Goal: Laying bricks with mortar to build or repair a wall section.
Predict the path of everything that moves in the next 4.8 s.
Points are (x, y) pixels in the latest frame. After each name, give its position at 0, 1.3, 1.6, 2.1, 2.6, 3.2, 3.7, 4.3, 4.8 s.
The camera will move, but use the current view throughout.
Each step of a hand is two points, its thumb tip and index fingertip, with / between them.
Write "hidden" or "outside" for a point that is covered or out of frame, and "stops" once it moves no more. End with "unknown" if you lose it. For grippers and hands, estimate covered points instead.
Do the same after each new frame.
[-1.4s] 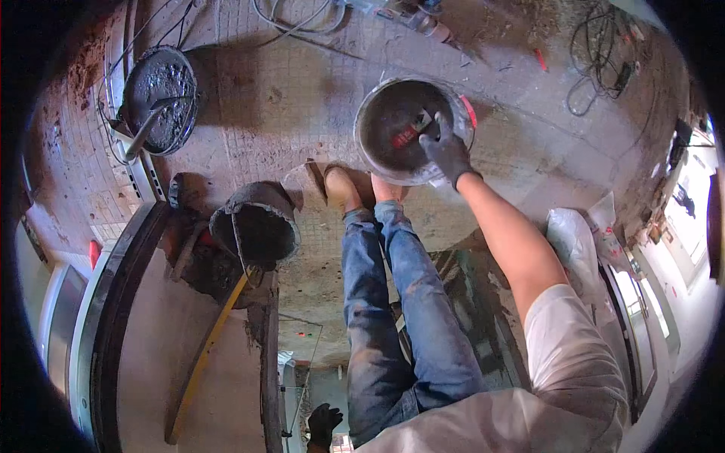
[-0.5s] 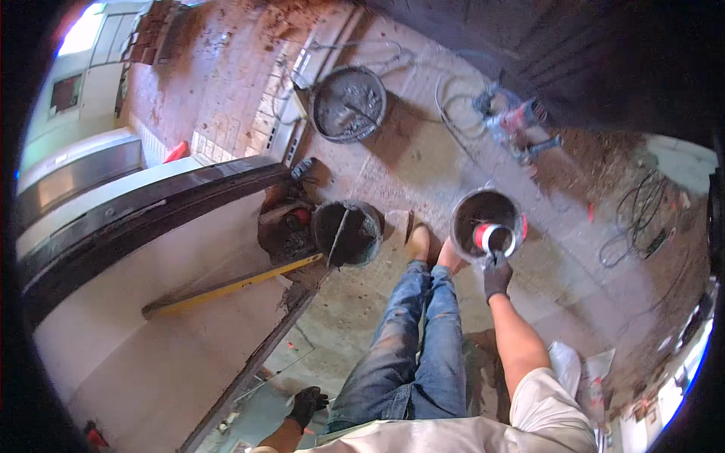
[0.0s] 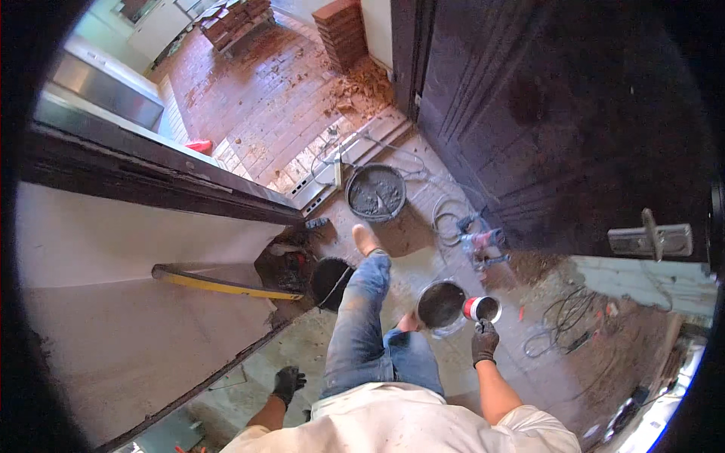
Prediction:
red and white can: (481, 309) (352, 43) (331, 20) (334, 7) (347, 1) outside (339, 17) outside (326, 18)
left hand: (294, 367)/(297, 366) (257, 111)/(263, 114) (298, 74)/(304, 74) (328, 22)/(331, 22) (337, 14)/(341, 14) (338, 15)/(343, 14) (326, 28)/(332, 32) (336, 11)/(340, 6) (316, 29)/(321, 30)
right hand: (478, 324)/(480, 322) (356, 42)/(361, 45) (332, 22)/(336, 25) outside/(336, 1) outside outside (335, 10)/(337, 12) outside (326, 10)/(327, 15)

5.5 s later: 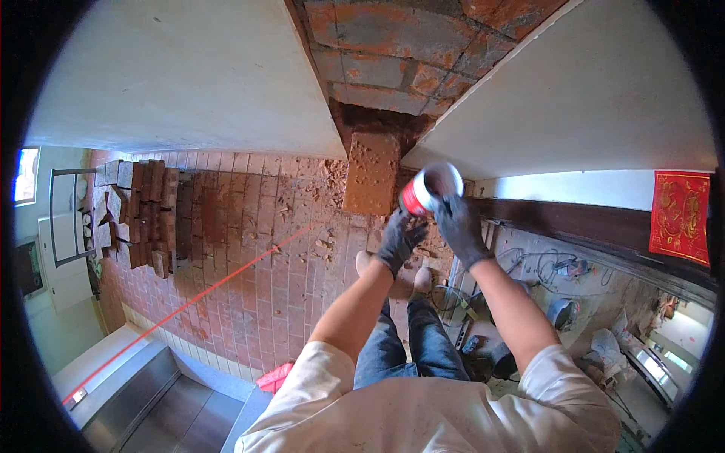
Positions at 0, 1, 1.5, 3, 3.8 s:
red and white can: (429, 189) (383, 253) (447, 327) (564, 336) (562, 315)
left hand: (411, 217)/(416, 208) (389, 302)/(391, 289) (333, 321)/(332, 321) (378, 313)/(370, 304) (423, 349)/(420, 329)
right hand: (438, 205)/(441, 206) (397, 286)/(399, 289) (462, 353)/(461, 355) (573, 345)/(573, 344) (485, 324)/(484, 325)

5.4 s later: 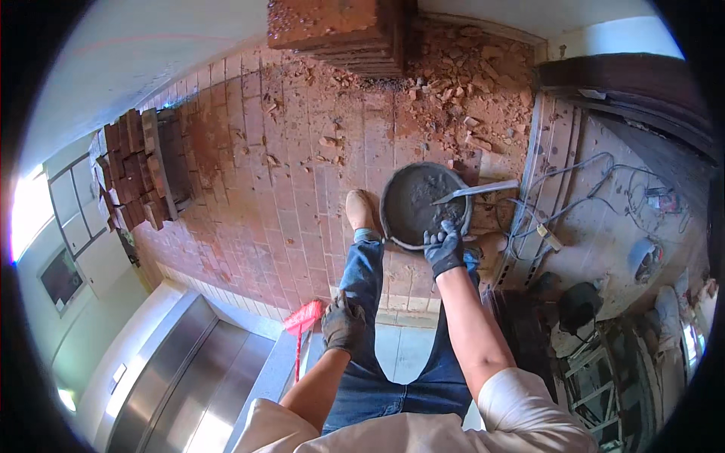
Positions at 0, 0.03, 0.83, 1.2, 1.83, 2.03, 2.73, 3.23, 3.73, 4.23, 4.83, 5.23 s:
black bucket of mortar: (425, 206) (427, 205) (448, 188) stops
steel bricklaying trowel: (467, 191) (467, 191) (485, 204) (487, 233) (390, 237) (391, 223) (447, 223) (466, 203) (449, 224) (441, 204) (447, 225) (434, 212)
left hand: (358, 307)/(340, 292) (358, 306)/(340, 291) (355, 311)/(337, 294) (346, 301)/(330, 281) (305, 303)/(289, 288) (292, 298)/(280, 283) (282, 301)/(271, 280) (296, 304)/(283, 281) stops
right hand: (442, 221)/(447, 231) (446, 219)/(449, 229) (495, 222)/(502, 217) (501, 289)/(507, 291) (390, 272)/(391, 272) (376, 284)/(378, 278) (452, 250)/(448, 269) (470, 228)/(476, 246) (449, 240)/(448, 257) (439, 227)/(425, 240) (445, 254)/(436, 270) (430, 214)/(418, 229)

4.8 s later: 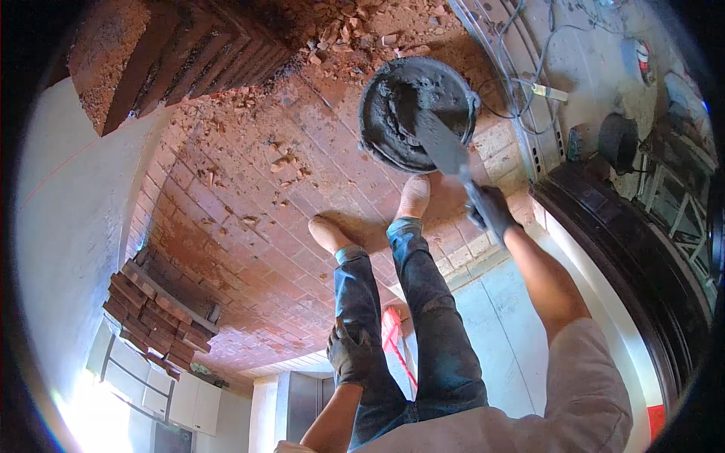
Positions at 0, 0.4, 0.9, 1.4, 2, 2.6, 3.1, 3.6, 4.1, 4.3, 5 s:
steel bricklaying trowel: (447, 152) (425, 149) (454, 153) (333, 122) hidden hidden hidden (379, 171) (436, 151) (461, 145) (458, 166)
left hand: (363, 333)/(334, 319) (361, 336)/(333, 319) (361, 323)/(331, 309) (326, 321)/(302, 313) (280, 337)/(273, 331) (280, 348)/(275, 342) (274, 336)/(267, 327) (308, 304)/(285, 290) (344, 311)/(316, 291) (342, 311)/(315, 289) (342, 298)/(316, 278)
right hand: (468, 181)/(472, 204) (423, 154)/(423, 177) (464, 181)/(464, 198) (376, 191)/(390, 225) (139, 30)/outside unknown

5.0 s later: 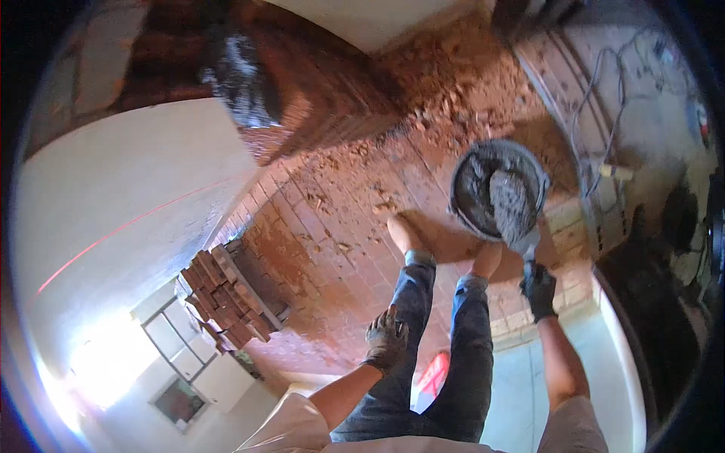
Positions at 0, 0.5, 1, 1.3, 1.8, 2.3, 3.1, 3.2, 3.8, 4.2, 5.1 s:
steel bricklaying trowel: (523, 238) (353, 117) (222, 71) (193, 78) (200, 104) (212, 93) (203, 40) (198, 58) (193, 48) (224, 105) (345, 229)
left hand: (404, 326)/(389, 305) (361, 338)/(353, 328) (363, 390)/(355, 387) (356, 380)/(350, 375) (360, 372)/(352, 366) (357, 368)/(353, 363) (354, 368)/(349, 363) (356, 370)/(352, 365) (353, 367)/(346, 360) (347, 368)/(343, 360) (355, 358)/(348, 349)
right hand: (529, 267)/(526, 280) (383, 165)/(394, 187) (252, 104)/(254, 118) (203, 88)/(216, 104) (233, 96)/(245, 126) (247, 89)/(275, 78) (216, 40)/(219, 55) (211, 45)/(209, 65) (216, 40)/(222, 65) (259, 112)/(269, 148) (430, 317)/(427, 321)

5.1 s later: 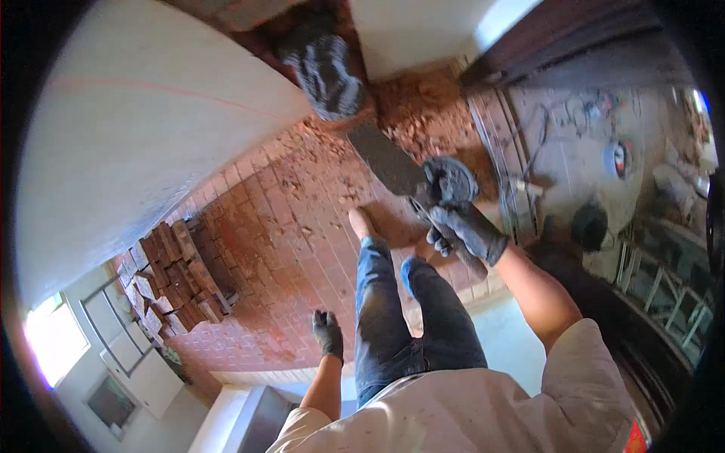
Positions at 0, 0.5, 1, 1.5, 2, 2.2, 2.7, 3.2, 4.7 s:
steel bricklaying trowel: (395, 169) (440, 198) (438, 201) (455, 210) (340, 69) (341, 46) (332, 84) (361, 120) (314, 104)
left hand: (331, 313)/(322, 308) (385, 302)/(373, 287) (380, 300)/(371, 283) (384, 293)/(373, 278) (325, 319)/(312, 315) (318, 336)/(308, 334) (333, 338)/(328, 337) (340, 334)/(332, 333) (342, 334)/(335, 332)
right hand: (437, 212)/(431, 222) (445, 212)/(444, 223) (443, 214)/(442, 223) (463, 229)/(457, 234) (362, 109)/(359, 93) (358, 84)/(354, 77) (368, 91)/(369, 106) (395, 129)/(402, 142) (343, 126)/(332, 123)

